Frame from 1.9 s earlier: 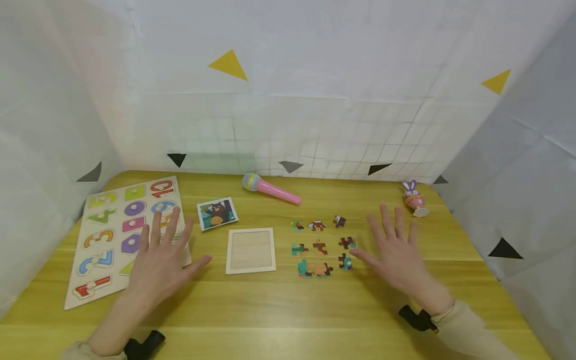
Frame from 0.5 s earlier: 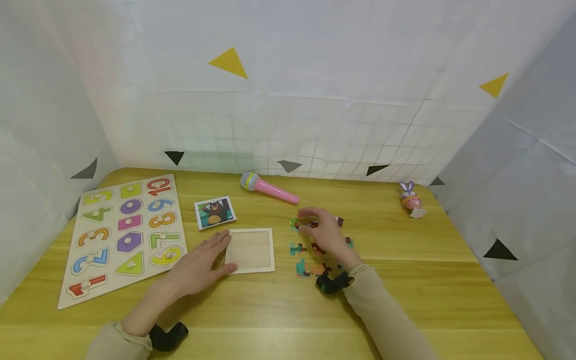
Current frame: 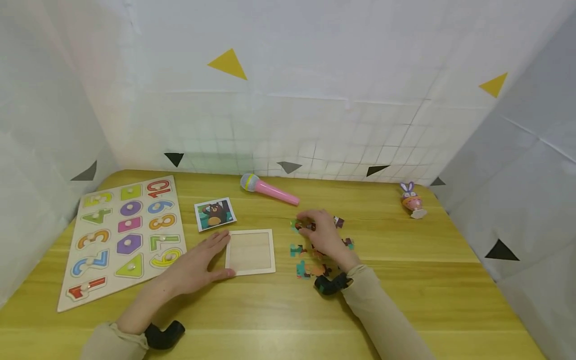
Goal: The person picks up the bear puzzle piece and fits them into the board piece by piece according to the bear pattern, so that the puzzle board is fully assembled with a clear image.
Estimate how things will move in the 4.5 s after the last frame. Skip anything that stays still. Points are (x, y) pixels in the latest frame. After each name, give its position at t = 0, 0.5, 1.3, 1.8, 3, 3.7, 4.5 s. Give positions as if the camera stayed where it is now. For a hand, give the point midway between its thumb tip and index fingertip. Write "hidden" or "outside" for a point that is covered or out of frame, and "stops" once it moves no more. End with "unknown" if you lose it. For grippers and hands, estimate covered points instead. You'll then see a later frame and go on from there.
green corner puzzle piece: (297, 225) (297, 226) (294, 227) (282, 232) (239, 241) stops
right hand: (304, 223) (303, 224) (302, 224) (290, 228) (248, 240) stops

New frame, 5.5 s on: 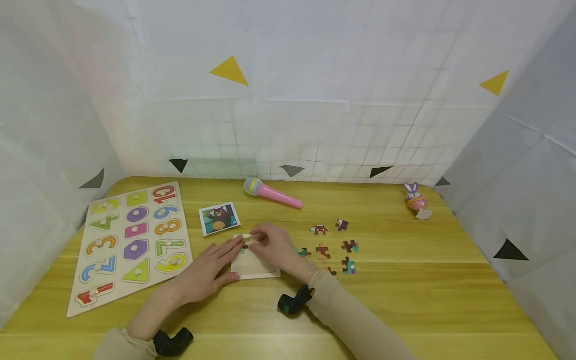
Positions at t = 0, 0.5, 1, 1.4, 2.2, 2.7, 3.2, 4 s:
right hand: (255, 240) (255, 241) (281, 237) (304, 237) (327, 228) stops

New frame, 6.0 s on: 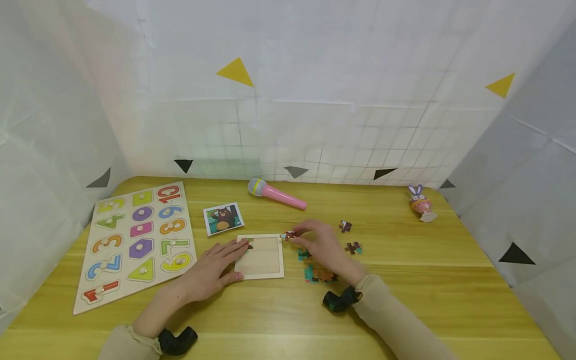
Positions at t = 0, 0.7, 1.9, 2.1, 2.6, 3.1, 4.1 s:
brown bear face puzzle piece: (289, 236) (267, 239) (256, 242) (256, 243) (258, 243) stops
right hand: (298, 236) (275, 238) (266, 242) (266, 243) (266, 244) (267, 241) (270, 239)

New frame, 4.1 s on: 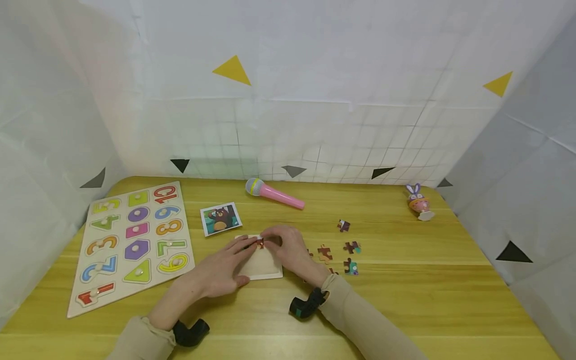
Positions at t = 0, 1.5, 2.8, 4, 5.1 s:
right hand: (268, 239) (275, 238) (344, 224) (354, 226) (354, 226)

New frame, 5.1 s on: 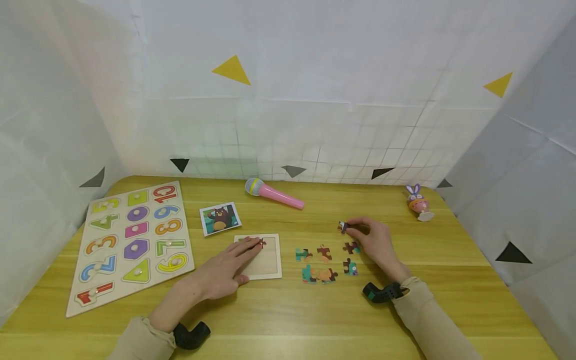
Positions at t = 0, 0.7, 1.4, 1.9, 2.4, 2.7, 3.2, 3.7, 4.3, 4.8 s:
dark purple corner puzzle piece: (343, 227) (342, 224) (318, 227) (287, 234) (271, 235) (268, 237) (269, 241) stops
right hand: (354, 226) (354, 225) (329, 227) (297, 232) (281, 233) (279, 235) (278, 239) stops

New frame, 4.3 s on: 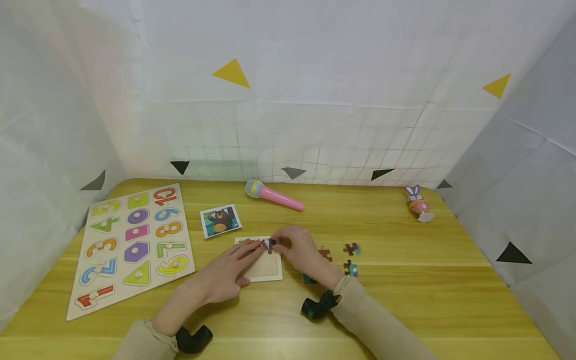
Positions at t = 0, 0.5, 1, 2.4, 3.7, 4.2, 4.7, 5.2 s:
right hand: (276, 244) (276, 245) (277, 246) (310, 251) stops

